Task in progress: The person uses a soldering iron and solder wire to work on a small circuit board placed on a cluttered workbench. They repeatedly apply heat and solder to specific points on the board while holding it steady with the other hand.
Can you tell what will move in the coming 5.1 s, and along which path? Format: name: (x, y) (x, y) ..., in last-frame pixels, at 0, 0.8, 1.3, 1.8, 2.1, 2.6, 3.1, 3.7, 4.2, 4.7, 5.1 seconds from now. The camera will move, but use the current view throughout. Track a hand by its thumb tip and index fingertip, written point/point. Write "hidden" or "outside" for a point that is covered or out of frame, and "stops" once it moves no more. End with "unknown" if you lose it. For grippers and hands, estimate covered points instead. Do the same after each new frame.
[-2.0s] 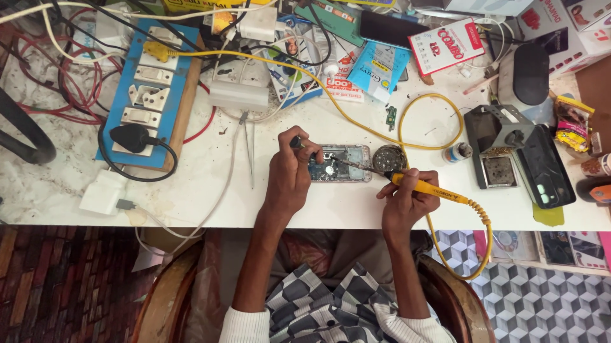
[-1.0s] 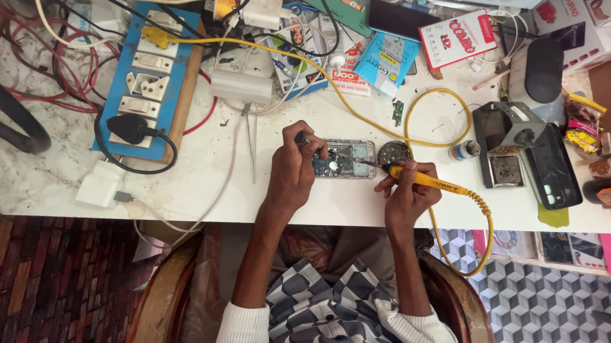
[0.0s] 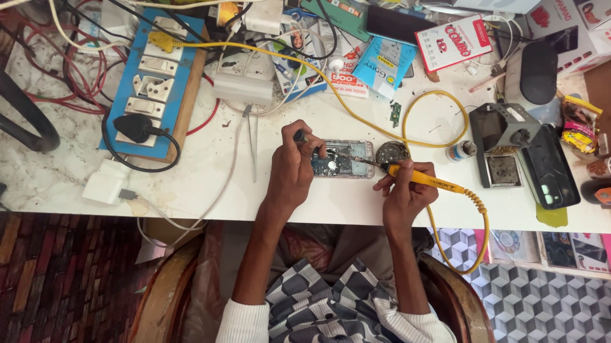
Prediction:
right hand: (408, 160)/(400, 168) (410, 160)/(404, 168) (414, 162)/(406, 172) (415, 165)/(407, 176) (417, 166)/(407, 174) (413, 175)/(422, 169) (417, 163)/(414, 174) (415, 160)/(409, 173) (419, 161)/(412, 175) (412, 159)/(407, 172) (410, 158)/(406, 171)

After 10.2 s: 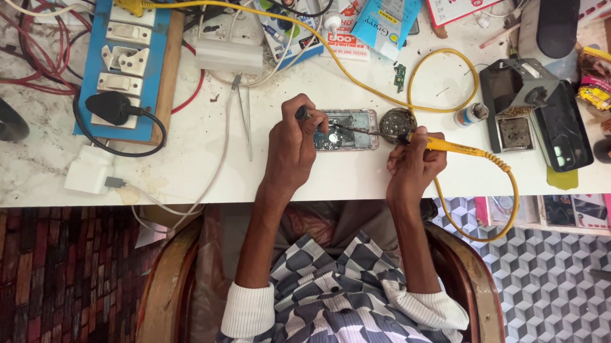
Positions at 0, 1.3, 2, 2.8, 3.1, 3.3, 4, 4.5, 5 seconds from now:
yellow soldering iron: (420, 141) (420, 143) (424, 148) (425, 136) (417, 140) (413, 138) (403, 118) (394, 103) (415, 113)
right hand: (424, 128)/(416, 140) (420, 129)/(415, 145) (424, 134)/(420, 147) (407, 122)/(407, 124) (402, 121)/(402, 139) (401, 121)/(399, 137) (384, 104)/(396, 88) (388, 90)/(383, 93) (414, 99)/(404, 104)

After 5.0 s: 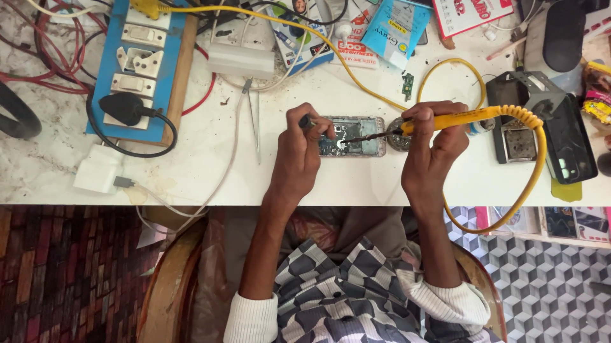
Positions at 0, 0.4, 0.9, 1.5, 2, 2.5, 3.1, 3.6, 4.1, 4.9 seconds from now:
yellow soldering iron: (426, 124) (429, 132) (433, 131) (432, 131) (427, 130) (437, 123) (439, 143) (432, 146) stops
small dark-handled screwdriver: (309, 124) (297, 124) (298, 130) (298, 129) (299, 129) (305, 128) (309, 127) (303, 125) (307, 128) (307, 130)
left hand: (323, 120)/(315, 114) (313, 119)/(303, 123) (313, 127)/(302, 126) (316, 128)/(300, 125) (316, 128)/(299, 125) (323, 129)/(307, 124) (323, 123)/(311, 119) (319, 124)/(303, 117) stops
right hand: (426, 109)/(415, 114) (435, 118)/(424, 125) (438, 117)/(425, 122) (431, 117)/(422, 123) (418, 113)/(423, 121) (436, 101)/(431, 120) (463, 133)/(440, 138) (451, 137)/(429, 140) (445, 134)/(425, 140) (449, 137)/(430, 143)

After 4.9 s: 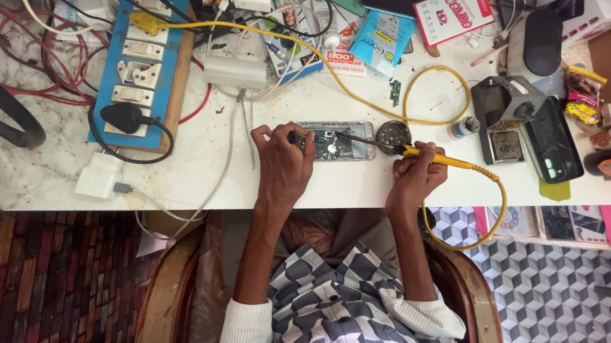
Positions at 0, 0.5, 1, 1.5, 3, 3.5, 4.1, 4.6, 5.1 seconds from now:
small dark-handled screwdriver: (297, 139) (296, 138) (295, 138) (296, 140) (298, 140) (296, 138) (298, 138) (297, 139) (310, 146)
left hand: (313, 135)/(295, 128) (313, 135)/(295, 128) (312, 134)/(294, 130) (313, 134)/(295, 130) (313, 135)/(295, 129) (311, 134)/(294, 127) (314, 134)/(296, 128) (314, 133)/(296, 127) (322, 142)/(314, 138)

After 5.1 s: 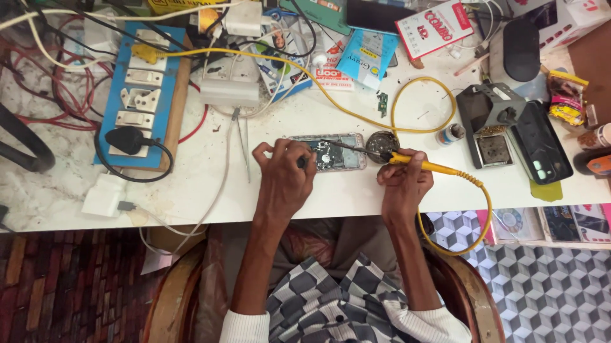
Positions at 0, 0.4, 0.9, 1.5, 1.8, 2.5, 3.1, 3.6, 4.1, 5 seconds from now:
yellow soldering iron: (407, 160) (415, 166) (423, 184) (459, 183) (453, 184) (434, 182) (413, 177) (417, 172) (413, 172) (411, 171)
small dark-handled screwdriver: (304, 160) (300, 158) (293, 154) (291, 145) (289, 142) stops
left hand: (315, 156)/(306, 152) (314, 154)/(306, 146) (306, 151)/(300, 148) (305, 144)/(293, 138) (302, 142)/(292, 136) (301, 140)/(289, 133) (299, 141)/(287, 136) stops
right hand: (422, 155)/(398, 154) (427, 161)/(409, 157) (418, 189)/(422, 172) (485, 178)/(454, 187) (471, 173)/(449, 182) (429, 180)/(423, 166) (410, 160)/(407, 174) (415, 155)/(409, 172) (413, 155)/(408, 173) (408, 155)/(406, 173)

